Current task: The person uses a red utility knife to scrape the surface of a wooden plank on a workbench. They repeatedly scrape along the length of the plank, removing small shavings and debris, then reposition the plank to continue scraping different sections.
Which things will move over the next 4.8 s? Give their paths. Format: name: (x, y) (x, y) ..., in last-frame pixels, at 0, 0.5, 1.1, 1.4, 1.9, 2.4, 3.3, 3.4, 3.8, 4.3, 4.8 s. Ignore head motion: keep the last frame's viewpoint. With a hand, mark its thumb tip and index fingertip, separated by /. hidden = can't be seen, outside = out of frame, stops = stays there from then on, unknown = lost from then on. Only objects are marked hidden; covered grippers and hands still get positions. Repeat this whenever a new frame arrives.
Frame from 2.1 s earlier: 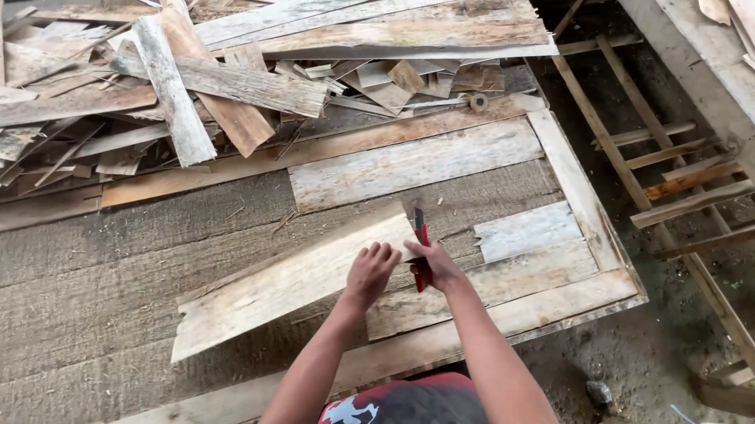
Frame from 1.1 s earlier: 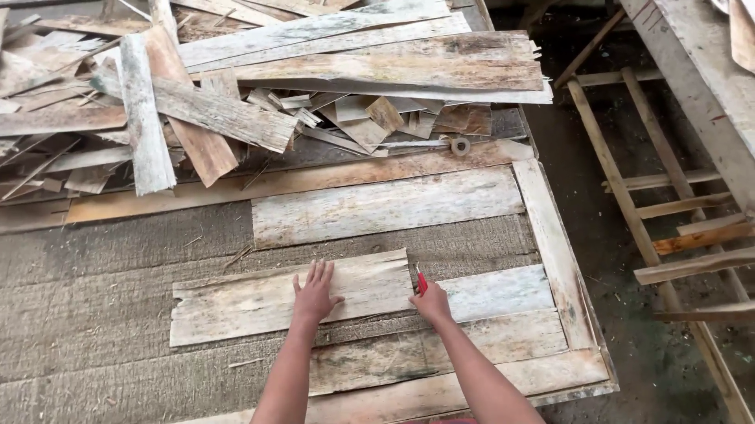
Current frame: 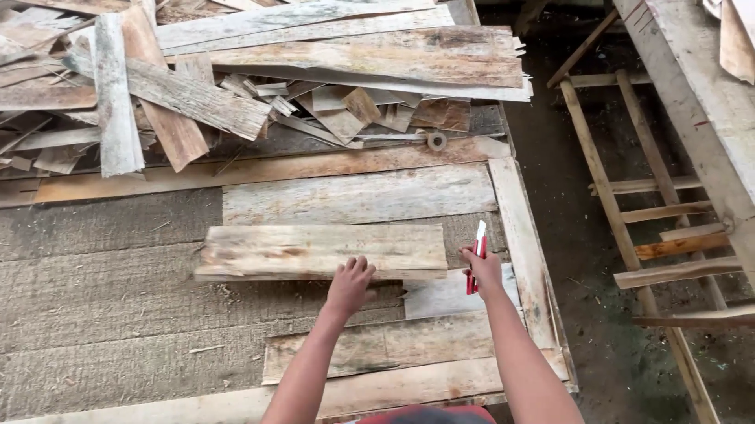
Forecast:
red utility knife: (477, 256) (454, 264) (500, 246) (512, 238) (511, 236) (526, 233) (502, 245) (502, 244) (501, 245) (490, 254) (443, 316)
thin pale wooden plank with a notched end: (323, 252) (324, 257) (371, 252) (381, 250) (384, 251) (390, 251) (392, 249) stops
left hand: (374, 295)/(371, 273) (361, 289)/(364, 266) (369, 280)/(378, 259) (377, 282)/(385, 260) (384, 280)/(395, 260) (370, 267)/(352, 249) (340, 269)/(309, 254) (340, 269)/(310, 253) (339, 271)/(310, 253) (339, 277)/(324, 267) (353, 360)/(340, 329)
right hand: (460, 251)/(462, 250) (438, 265)/(442, 261) (485, 246)/(489, 244) (501, 246)/(501, 243) (501, 250)/(503, 246) (512, 243)/(518, 242) (488, 259)/(502, 245) (488, 258)/(502, 245) (489, 258)/(502, 246) (484, 263)/(489, 253) (438, 341)/(438, 315)

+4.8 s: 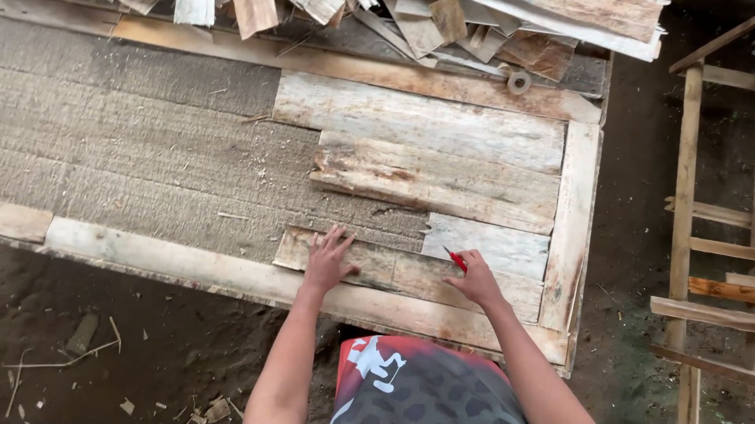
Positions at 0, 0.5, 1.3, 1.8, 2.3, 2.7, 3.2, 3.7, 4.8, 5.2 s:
red utility knife: (458, 260) (453, 270) (453, 270) (468, 236) (496, 192) (495, 186) (498, 169) (499, 168) (540, 204) (558, 212)
left hand: (358, 270)/(354, 238) (349, 285)/(346, 244) (349, 283)/(346, 243) (356, 219)/(357, 190) (375, 176)/(370, 156) (386, 183)/(376, 158) (387, 189)/(388, 143) (386, 190)/(388, 144) (392, 192)/(394, 161) (407, 208)/(414, 181)
right hand: (445, 282)/(453, 259) (439, 298)/(449, 263) (440, 294)/(449, 263) (465, 245)/(468, 232) (496, 203)/(497, 186) (482, 200)/(502, 176) (484, 198)/(501, 158) (485, 199)/(500, 159) (522, 212)/(537, 202) (534, 216)/(555, 216)

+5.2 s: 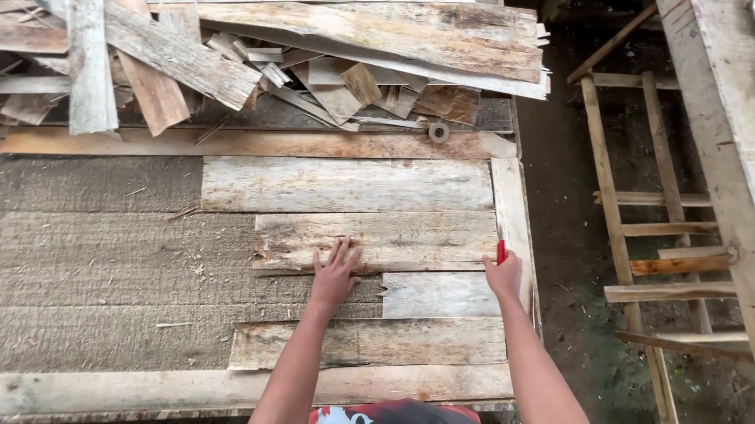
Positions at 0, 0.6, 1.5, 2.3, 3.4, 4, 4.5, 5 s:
red utility knife: (501, 251) (518, 258) (393, 285) (280, 281) (186, 208) (139, 227) (123, 229) (138, 230)
thin pale wooden plank with a notched end: (376, 243) (370, 242) (192, 290) (244, 304) (213, 309) (224, 305) stops
left hand: (358, 280)/(360, 251) (358, 259)/(362, 254) (212, 266)/(201, 270) (173, 248)/(173, 232) (124, 251)/(124, 233) (146, 246)/(132, 230) stops
right hand: (481, 260)/(500, 254) (501, 251)/(503, 252) (369, 277)/(380, 288) (280, 305)/(287, 302) (195, 217)/(192, 214) (143, 241)/(155, 240) (126, 241)/(141, 242) (138, 246)/(156, 243)

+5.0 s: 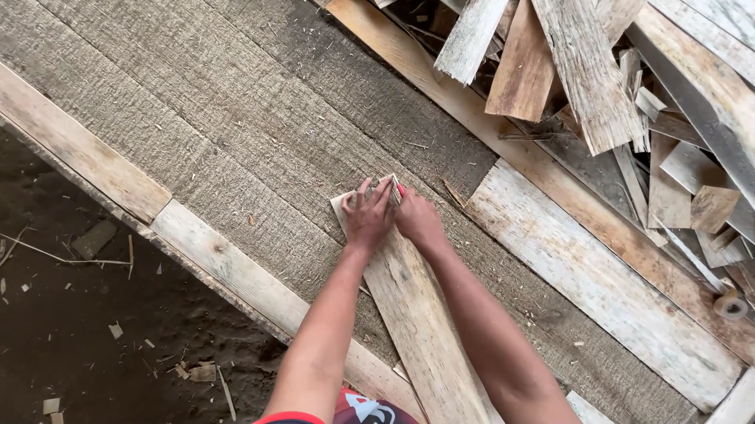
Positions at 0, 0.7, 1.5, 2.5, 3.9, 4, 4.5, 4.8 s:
red utility knife: (401, 191) (403, 198) (417, 230) (414, 173) (417, 200) (415, 202) (414, 205) (419, 218)
right hand: (396, 209)/(405, 212) (401, 215)/(407, 219) (418, 250)/(419, 250) (396, 191)/(405, 186) (415, 218)/(419, 224) (414, 215)/(420, 220) (415, 220)/(419, 225) (418, 235)/(423, 237)

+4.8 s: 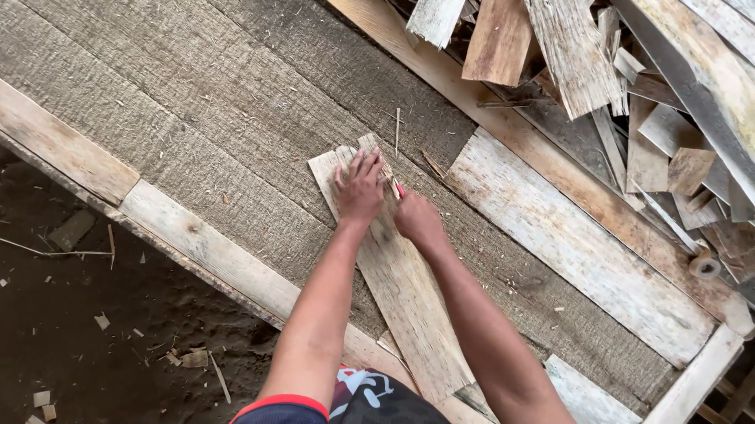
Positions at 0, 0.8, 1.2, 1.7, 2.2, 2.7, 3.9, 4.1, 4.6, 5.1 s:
red utility knife: (399, 191) (414, 224) (416, 225) (408, 206) (414, 226) (423, 241) (436, 273) (433, 272) (440, 285) (449, 302)
thin pale wooden plank with a notched end: (392, 266) (391, 269) (392, 268) (393, 271) (392, 271) (394, 272) (391, 272) (390, 275) (394, 277) (396, 281)
left hand: (385, 179)/(382, 163) (391, 179)/(384, 164) (406, 203)/(393, 171) (397, 197)/(393, 170) (395, 197)/(392, 169) (408, 206)/(395, 172) (412, 239)/(413, 210) (420, 253)/(417, 221) (425, 260)/(428, 235) (429, 280)/(434, 253)
right hand: (398, 208)/(404, 211) (415, 241)/(419, 247) (415, 242)/(420, 246) (406, 221)/(410, 226) (416, 245)/(417, 248) (427, 260)/(427, 262) (439, 287)/(438, 290) (438, 286)/(436, 288) (446, 298)/(442, 299) (455, 315)/(453, 317)

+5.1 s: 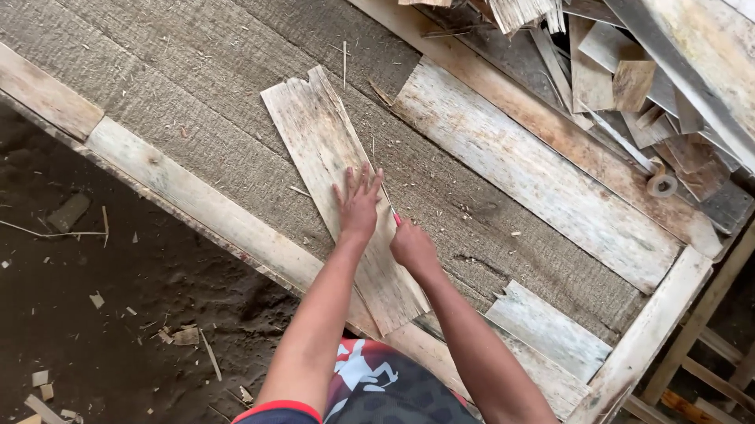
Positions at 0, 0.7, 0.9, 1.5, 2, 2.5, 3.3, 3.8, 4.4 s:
red utility knife: (398, 219) (409, 243) (409, 246) (406, 224) (390, 207) (396, 222) (406, 244) (414, 255) (424, 279)
left hand: (378, 200)/(382, 172) (383, 218)/(388, 193) (386, 220)/(390, 194) (389, 235)/(382, 199) (382, 235)/(380, 183) (385, 232)/(380, 183) (386, 236)/(386, 201) (397, 255)/(399, 220) (395, 250)/(399, 218)
right hand: (402, 229)/(403, 236) (409, 260)/(410, 263) (412, 262)/(415, 265) (403, 235)/(406, 237) (389, 216)/(395, 223) (387, 231)/(401, 240) (410, 255)/(412, 259) (416, 267)/(419, 272) (428, 293)/(427, 292)

